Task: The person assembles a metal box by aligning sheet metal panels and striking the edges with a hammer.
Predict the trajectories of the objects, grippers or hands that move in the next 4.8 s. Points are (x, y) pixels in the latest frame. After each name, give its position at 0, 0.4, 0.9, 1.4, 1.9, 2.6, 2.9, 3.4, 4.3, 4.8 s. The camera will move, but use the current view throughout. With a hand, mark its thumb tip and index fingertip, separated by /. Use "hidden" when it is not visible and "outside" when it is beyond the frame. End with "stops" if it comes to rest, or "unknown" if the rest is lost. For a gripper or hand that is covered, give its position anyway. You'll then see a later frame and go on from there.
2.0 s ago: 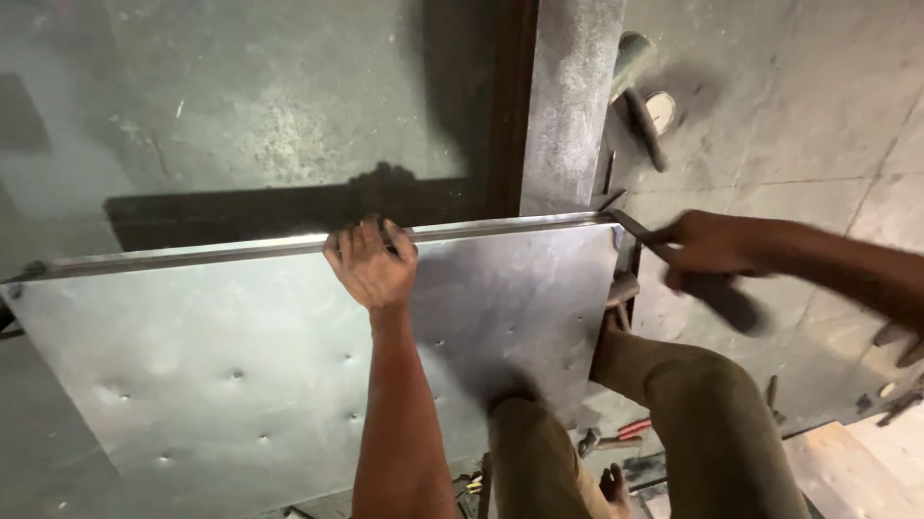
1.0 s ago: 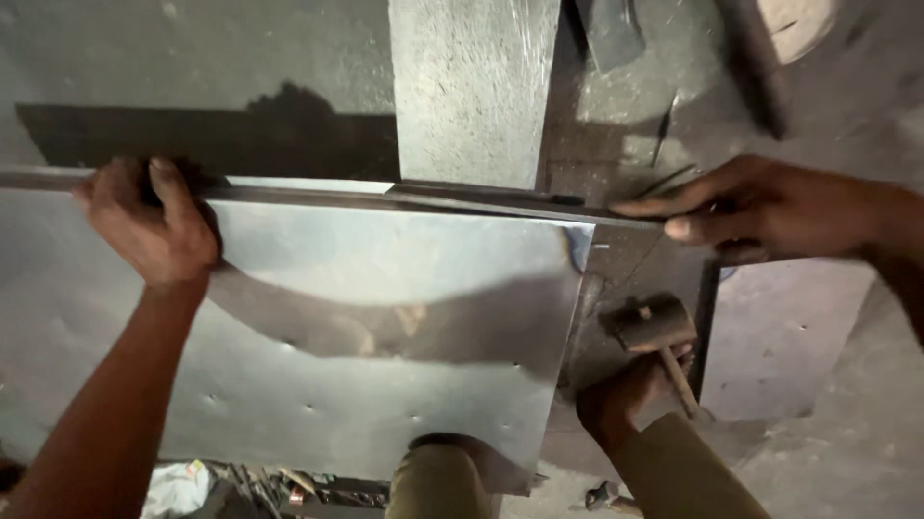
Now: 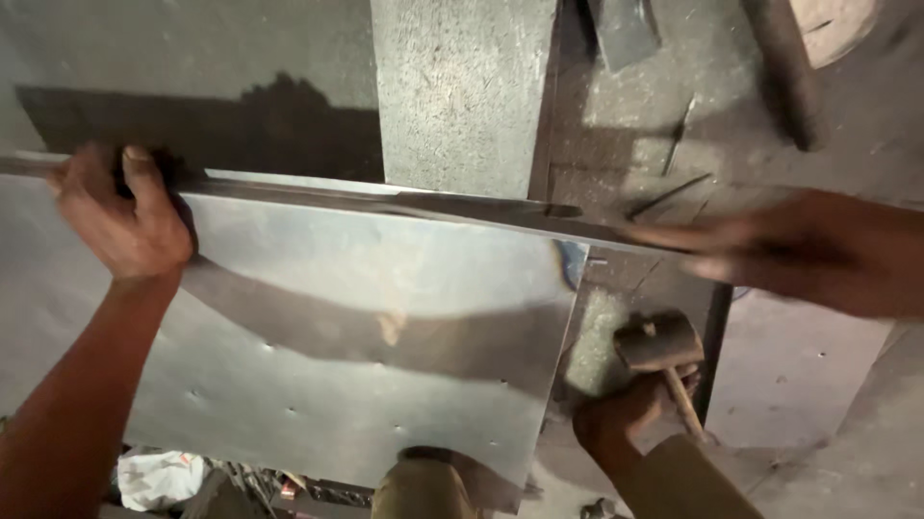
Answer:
long flat metal file: (585, 231) (523, 224) (631, 255) (610, 318) (605, 241) (556, 196) (646, 264) outside (428, 460) (461, 467)
left hand: (139, 171)/(143, 190) (138, 169)/(147, 184) (142, 173)/(146, 178) (237, 156)/(233, 184) (241, 163)/(238, 179) (261, 157)/(256, 168) (276, 143)/(278, 154) (388, 359)/(403, 336) (498, 477)/(572, 472) (562, 450)/(587, 419)
right hand: (698, 278)/(653, 244) (655, 288)/(618, 257) (676, 303)/(635, 267) (628, 379)/(618, 302) (510, 351)/(574, 307) (495, 264)/(526, 234) (567, 308)/(613, 264) outside (378, 480)/(406, 475) (430, 477)/(463, 483)

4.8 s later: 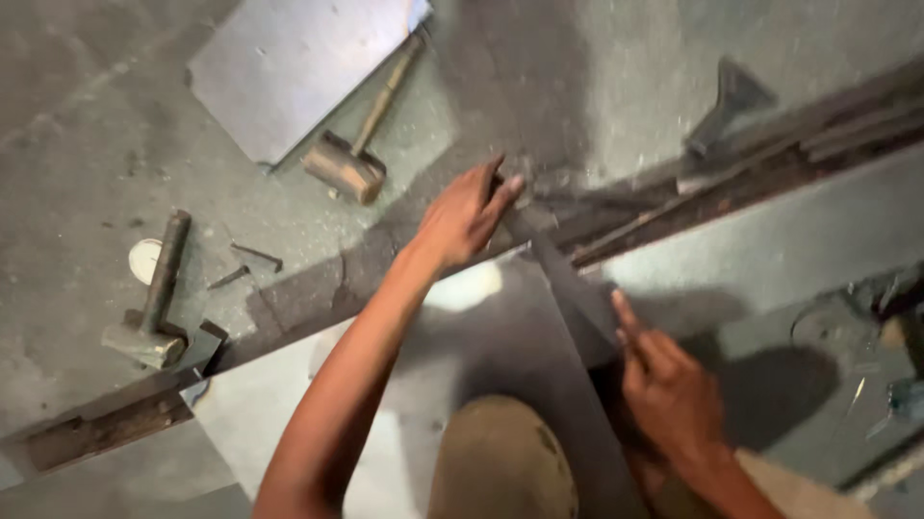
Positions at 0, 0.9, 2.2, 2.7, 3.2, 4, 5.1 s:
long flat metal file: (580, 293) (501, 186) (573, 315) (541, 273) (512, 204) (582, 359) (566, 262)
left hand: (513, 169)/(490, 144) (465, 77)/(402, 25) (529, 228)/(477, 163) (495, 181)/(448, 149) (479, 117)/(437, 95) (540, 264)/(482, 204) (437, 279)/(419, 308)
right hand: (615, 328)/(607, 281) (549, 280)/(547, 230) (615, 396)/(607, 361) (589, 356)/(586, 310) (566, 309)/(564, 261) (608, 416)/(604, 371) (600, 354)/(586, 280)

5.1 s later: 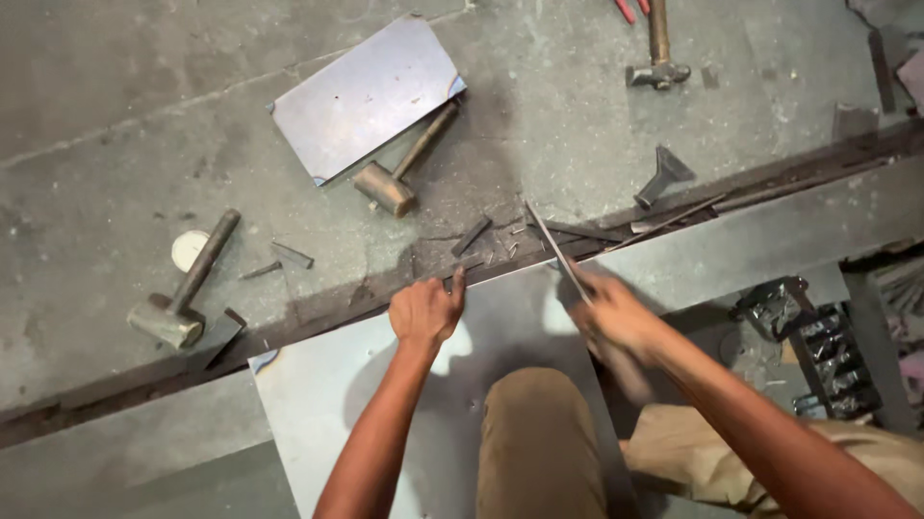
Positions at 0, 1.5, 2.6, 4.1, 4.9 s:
long flat metal file: (562, 259) (577, 287) (602, 250) (621, 275) (553, 290)
right hand: (587, 326)/(575, 277) (592, 340)/(574, 285) (659, 259)/(611, 253) (675, 307)/(613, 284) (599, 369)/(570, 300)

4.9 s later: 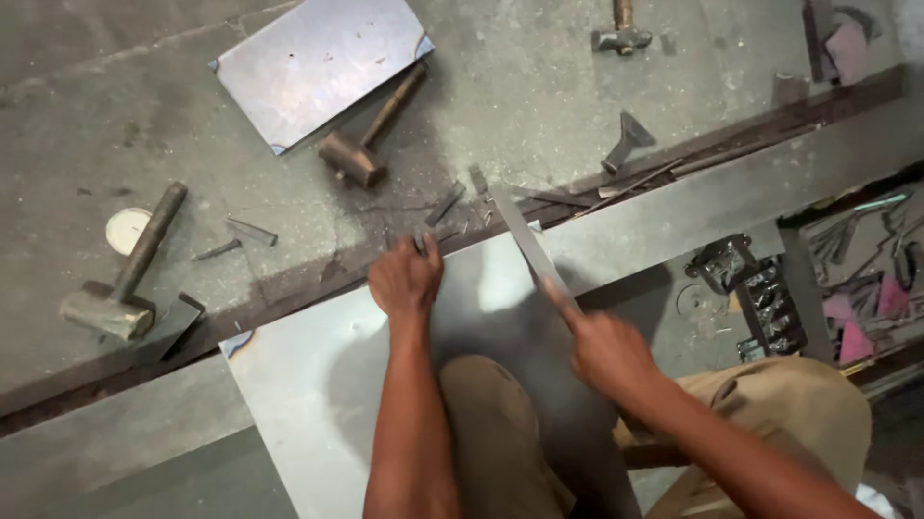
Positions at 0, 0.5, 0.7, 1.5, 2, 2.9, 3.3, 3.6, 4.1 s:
long flat metal file: (530, 252) (605, 190) (529, 197) (529, 266) (554, 257) (533, 271) (520, 228) (498, 169) (481, 155)
right hand: (575, 325)/(547, 261) (648, 206)/(602, 186) (582, 231)/(562, 217) (583, 342)/(550, 276) (573, 309)/(567, 263) (568, 320)/(561, 284) (562, 297)/(556, 267) (543, 257)/(539, 224) (536, 237)/(530, 198)

